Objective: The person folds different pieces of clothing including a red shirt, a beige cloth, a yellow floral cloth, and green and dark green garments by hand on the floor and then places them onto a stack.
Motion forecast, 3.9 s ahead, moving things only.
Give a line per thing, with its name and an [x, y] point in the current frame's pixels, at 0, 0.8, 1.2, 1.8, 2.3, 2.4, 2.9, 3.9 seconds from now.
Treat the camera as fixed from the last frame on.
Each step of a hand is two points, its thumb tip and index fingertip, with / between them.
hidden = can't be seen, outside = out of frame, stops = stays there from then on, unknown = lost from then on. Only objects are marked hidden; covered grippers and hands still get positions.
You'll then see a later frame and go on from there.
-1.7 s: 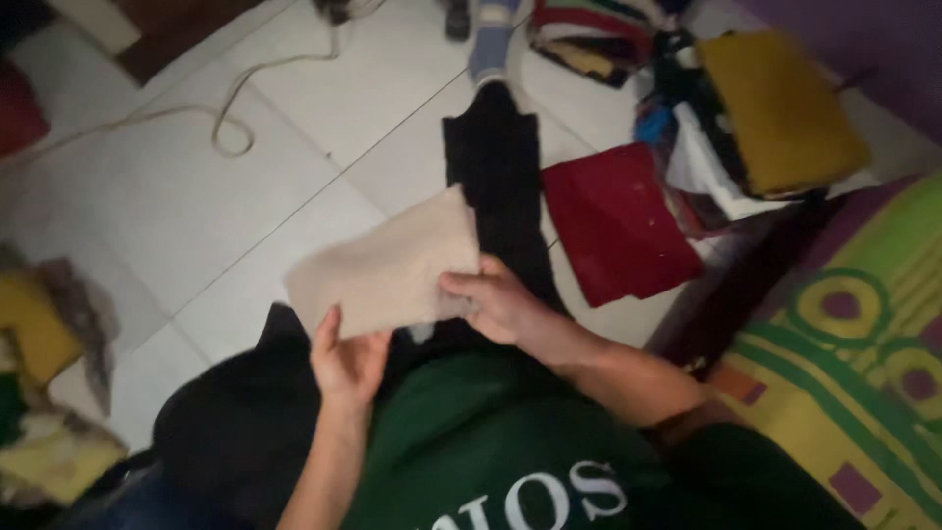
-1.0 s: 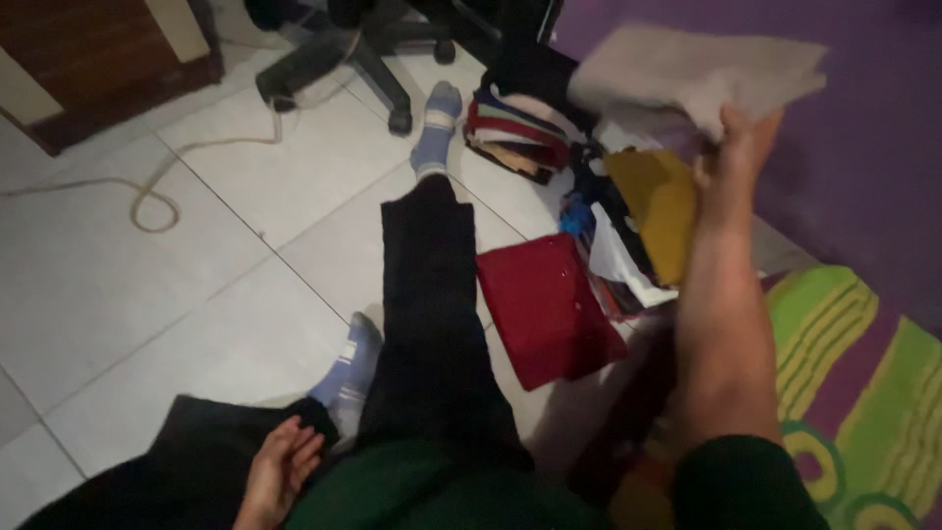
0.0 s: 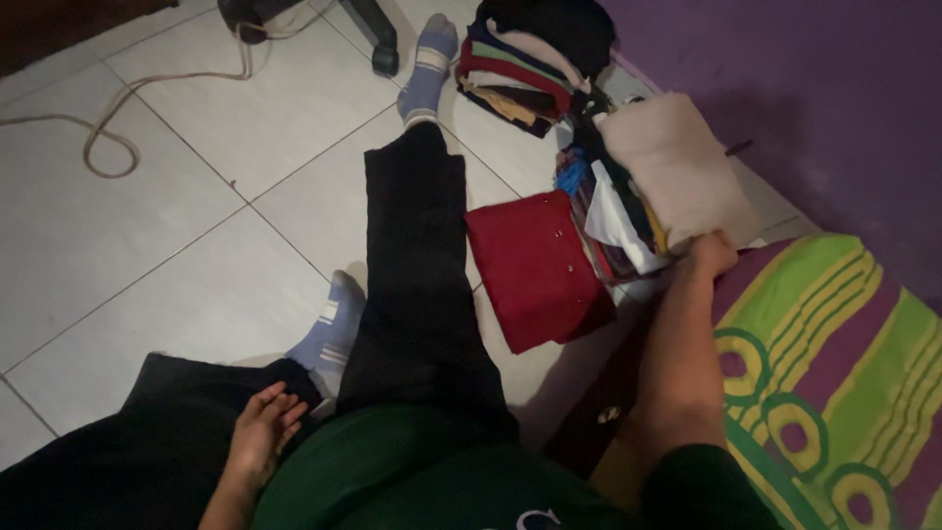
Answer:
beige cloth: [677, 171] [692, 194] [729, 203] [676, 159] [693, 166] [693, 160] hidden hidden
left hand: [278, 396]/[281, 385] [271, 394]/[276, 384] [277, 391]/[280, 382] [281, 393]/[280, 380] [290, 385]/[290, 372] [300, 389]/[302, 375] [319, 383]/[315, 375] outside
right hand: [711, 223]/[725, 213] [628, 153]/[650, 139] [716, 119]/[742, 112] [670, 160]/[704, 143] [675, 183]/[707, 171] [661, 186]/[694, 172] [341, 295]/[351, 250] [285, 338]/[282, 327]

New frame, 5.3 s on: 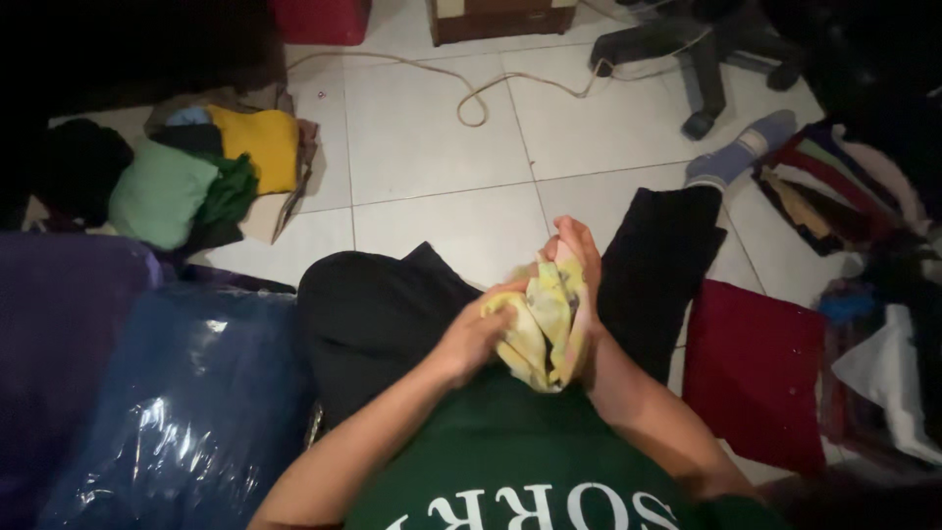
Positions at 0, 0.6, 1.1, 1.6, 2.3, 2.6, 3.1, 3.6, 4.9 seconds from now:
yellow floral cloth: [542, 321] [461, 273] [498, 273] [604, 239] [470, 267] [474, 222] [501, 145] [539, 12] [508, 190]
left hand: [516, 307]/[532, 284] [413, 208]/[442, 171] [440, 197]/[452, 200] [330, 195]/[347, 169] [432, 148]/[454, 127] [436, 153]/[456, 121] [339, 76]/[339, 38] outside [453, 273]/[454, 242]
right hand: [570, 224]/[562, 225] [502, 305]/[504, 256] [585, 195]/[585, 196] [791, 148]/[778, 164] [521, 271]/[506, 230] [487, 265]/[489, 225] [689, 86]/[679, 72] outside [559, 260]/[553, 251]

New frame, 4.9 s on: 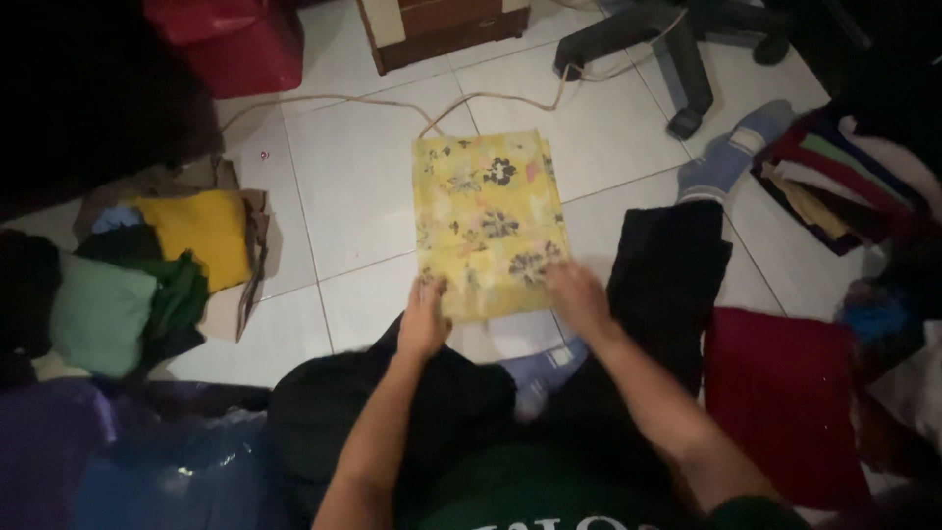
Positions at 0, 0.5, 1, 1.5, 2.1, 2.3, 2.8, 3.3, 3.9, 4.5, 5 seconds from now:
yellow floral cloth: [489, 224] [478, 224] [488, 273] [483, 275] [477, 265] [484, 254] [506, 269] [507, 270] [516, 269] [532, 260] [839, 218]
left hand: [443, 317]/[438, 283] [429, 319]/[429, 308] [422, 309]/[422, 298] [434, 335]/[435, 321] [403, 283]/[374, 267] [426, 298]/[392, 282] [460, 317]/[447, 319] [445, 294]/[443, 296] [476, 307]/[471, 303] [511, 330]/[518, 325] [474, 337]/[478, 334]
right hand: [557, 284]/[549, 274] [551, 300]/[545, 296] [568, 298]/[564, 290] [547, 316]/[541, 310] [547, 245]/[542, 220] [531, 285]/[539, 260] [503, 311]/[497, 308] [505, 317]/[517, 306] [509, 302]/[516, 296] [549, 276]/[541, 275] [910, 209]/[937, 180]

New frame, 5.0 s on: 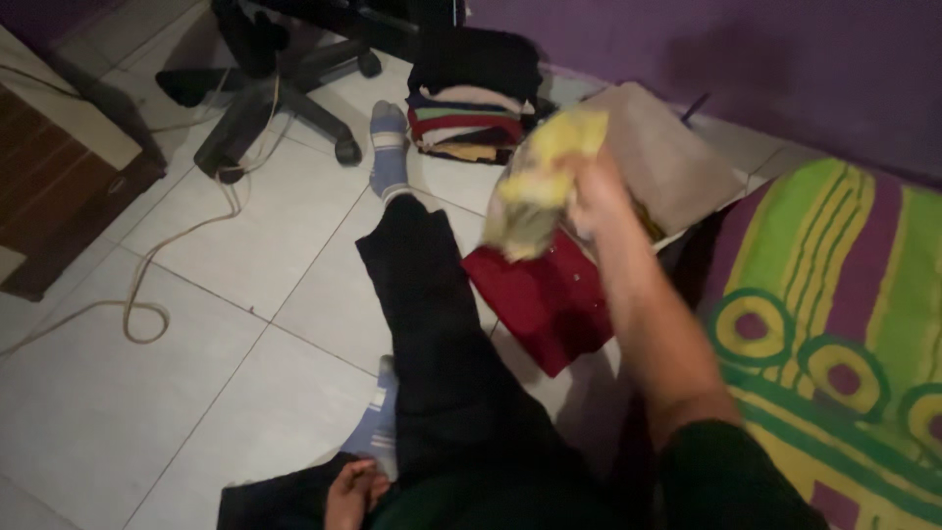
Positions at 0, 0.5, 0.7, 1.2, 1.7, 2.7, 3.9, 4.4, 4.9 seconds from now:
yellow floral cloth: [542, 180] [654, 92] [651, 162] [644, 151] [648, 146] [659, 152] stops
white cloth: hidden [601, 219] [601, 219] [601, 219] [601, 219] [618, 215] [608, 202] [610, 202] [617, 206]
right hand: [557, 161]/[559, 131] [729, 116]/[713, 118] [691, 195]/[726, 188] [718, 165]/[736, 171] [613, 191]/[657, 152] [615, 226]/[611, 231] [631, 233]/[641, 230] [656, 240]/[664, 245] [628, 233]/[661, 247]

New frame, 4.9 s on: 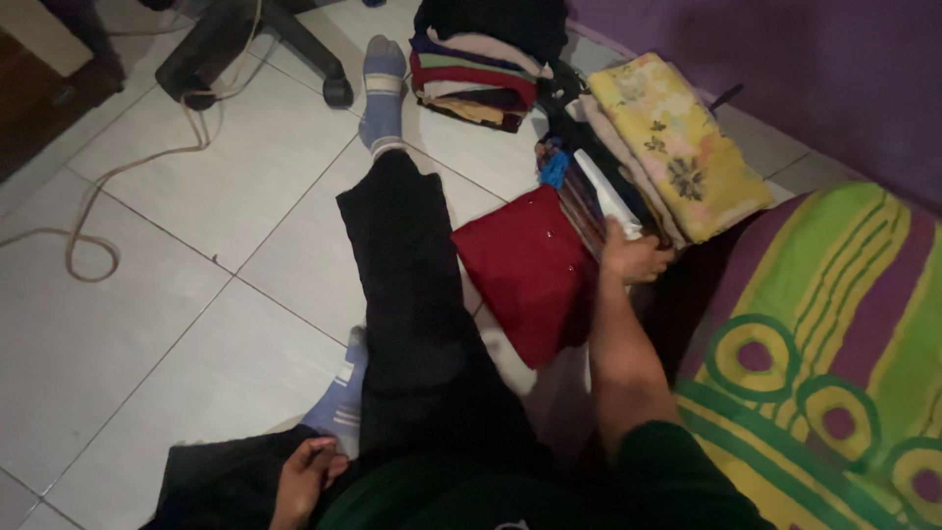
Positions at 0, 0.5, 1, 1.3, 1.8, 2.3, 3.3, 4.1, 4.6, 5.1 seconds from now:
white cloth: [606, 194] [598, 194] [600, 202] [643, 324] stops
left hand: [329, 447]/[336, 443] [325, 451]/[330, 446] [323, 450]/[330, 446] [329, 446]/[336, 437] [328, 451]/[335, 437] outside outside outside outside outside
right hand: [614, 223]/[644, 241] [637, 226]/[647, 228] [641, 229]/[651, 227] [646, 232]/[636, 234] [359, 309]/[359, 296] [338, 402]/[336, 397] [251, 447]/[250, 460] outside [196, 235]/[112, 258] [306, 123]/[291, 131]

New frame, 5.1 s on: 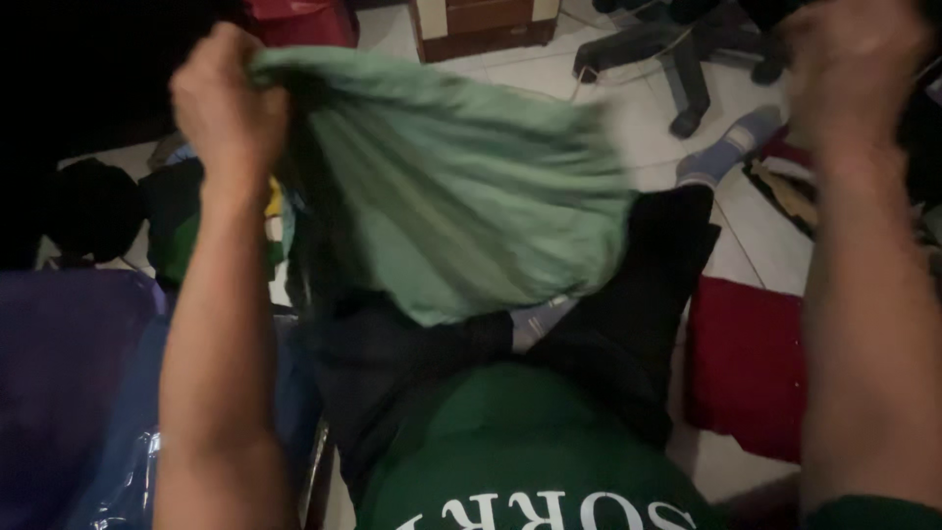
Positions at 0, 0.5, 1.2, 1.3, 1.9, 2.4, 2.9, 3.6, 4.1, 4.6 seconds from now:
light green shirt: [449, 184] [430, 246] [446, 210] [440, 209] [471, 167] [520, 63] [475, 192] [468, 201] [462, 201] [473, 213]
left hand: [256, 82]/[258, 63] [437, 177]/[450, 174] [316, 93]/[325, 68] [292, 91]/[299, 64] [288, 86]/[278, 67] [290, 95]/[295, 86] [465, 299]/[463, 279] [486, 312]/[483, 311] [478, 315]/[471, 317] [485, 332]/[480, 337]
right hand: [801, 43]/[788, 43] [467, 227]/[456, 159] [570, 215]/[569, 197] [610, 201]/[600, 181] [695, 63]/[685, 48] [722, 47]/[707, 44] [540, 338]/[537, 324] [592, 237]/[606, 237] [568, 183]/[567, 193] [648, 197]/[635, 190]

